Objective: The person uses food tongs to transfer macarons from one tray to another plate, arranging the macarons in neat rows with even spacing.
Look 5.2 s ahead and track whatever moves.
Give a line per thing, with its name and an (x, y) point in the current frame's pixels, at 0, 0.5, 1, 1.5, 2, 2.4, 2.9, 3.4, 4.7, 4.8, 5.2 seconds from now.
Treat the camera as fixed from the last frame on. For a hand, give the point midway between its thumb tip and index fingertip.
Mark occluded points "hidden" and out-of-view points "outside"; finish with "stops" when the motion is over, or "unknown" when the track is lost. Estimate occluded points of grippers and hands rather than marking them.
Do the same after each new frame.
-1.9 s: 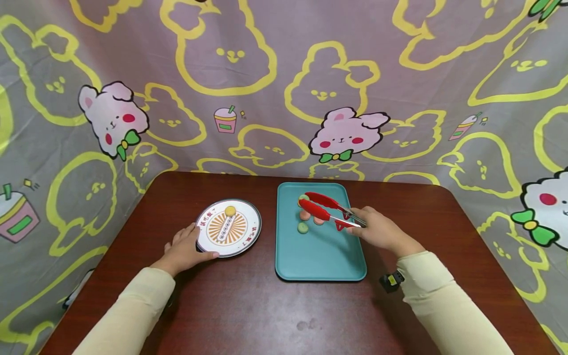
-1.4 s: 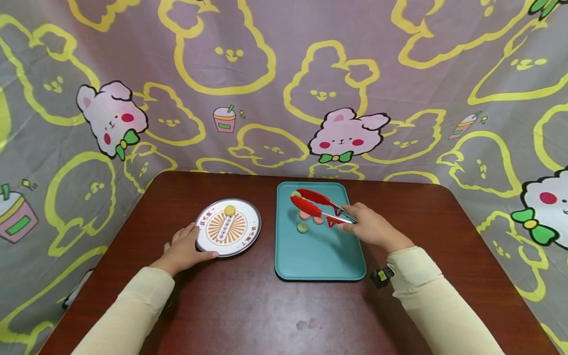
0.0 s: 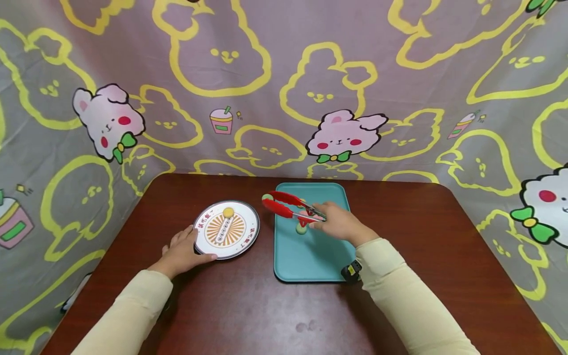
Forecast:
red food tongs: (294, 208) (284, 211) (275, 215) (270, 215) (267, 217) (268, 218) (267, 218) (267, 218) (267, 216) (268, 215) (275, 212)
green macaron: (267, 198) (258, 202) (249, 208) (244, 210) (243, 213) (244, 215) stops
right hand: (311, 215) (300, 217) (290, 219) (284, 220) (280, 221) (280, 222) (279, 222) (278, 223) (280, 220) (281, 220) (291, 217)

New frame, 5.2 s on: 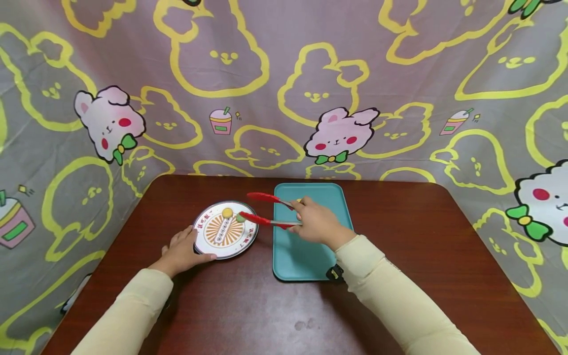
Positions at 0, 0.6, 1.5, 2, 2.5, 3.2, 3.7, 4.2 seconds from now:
red food tongs: (273, 211) (280, 208) (302, 209) (312, 212) (322, 216) (332, 220) (334, 226) (339, 228)
right hand: (289, 216) (297, 216) (321, 219) (331, 222) (341, 225) (352, 230) (353, 236) (357, 236)

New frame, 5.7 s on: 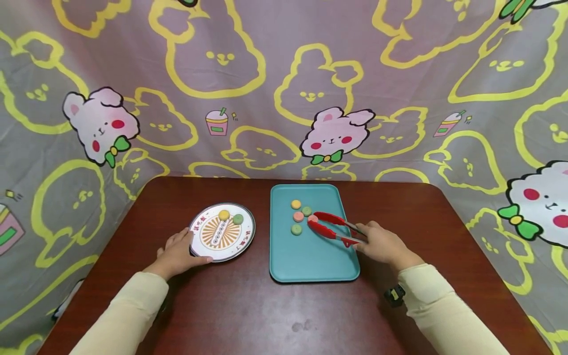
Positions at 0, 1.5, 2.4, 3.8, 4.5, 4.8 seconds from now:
red food tongs: (338, 230) (330, 219) (303, 210) (281, 211) (266, 215) (260, 218)
pink macaron: (312, 219) (304, 206) (277, 199) (253, 200) (238, 206) (232, 209)
right hand: (355, 237) (348, 227) (322, 217) (299, 217) (283, 220) (277, 222)

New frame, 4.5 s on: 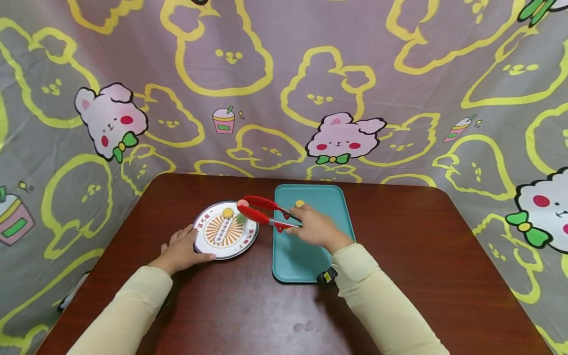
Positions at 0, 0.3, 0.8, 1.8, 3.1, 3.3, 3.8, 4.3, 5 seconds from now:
red food tongs: (270, 214) (264, 217) (256, 220) (244, 225) (236, 228) (235, 228) (232, 230) (232, 230) (236, 223)
pink macaron: (242, 204) (237, 207) (230, 211) (219, 217) (214, 221) stops
right hand: (287, 220) (281, 222) (273, 226) (260, 230) (252, 233) (250, 234) (250, 236) (250, 236) (254, 231)

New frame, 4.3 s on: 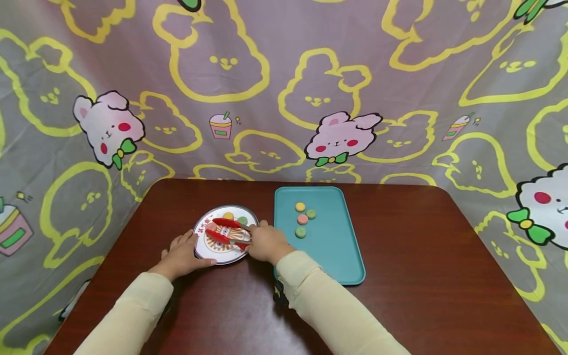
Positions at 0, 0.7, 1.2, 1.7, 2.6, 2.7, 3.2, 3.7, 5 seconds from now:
red food tongs: (232, 234) (235, 227) (253, 221) (274, 213) (300, 210) (302, 210) (310, 215) (317, 221) (324, 237)
right hand: (250, 240) (253, 235) (270, 228) (290, 220) (317, 219) (320, 219) (328, 224) (335, 230) (343, 243)

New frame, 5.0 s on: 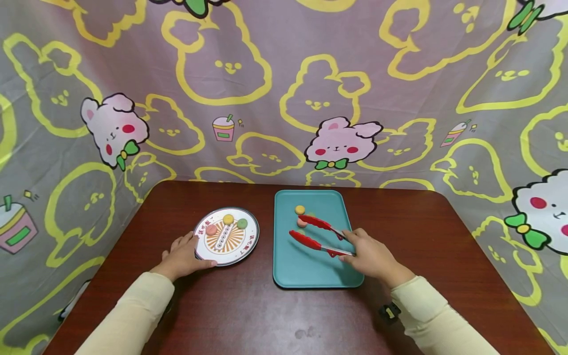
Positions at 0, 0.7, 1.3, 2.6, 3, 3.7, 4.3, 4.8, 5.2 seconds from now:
red food tongs: (324, 239) (325, 243) (326, 244) (328, 245) (329, 245) (329, 240) (329, 232) (325, 227) (323, 225)
green macaron: (301, 233) (301, 233) (301, 233) (301, 234) (301, 233) (300, 228) (301, 221) (298, 214) (295, 213)
right hand: (342, 246) (344, 249) (345, 250) (346, 252) (347, 250) (347, 247) (346, 242) (343, 236) (341, 233)

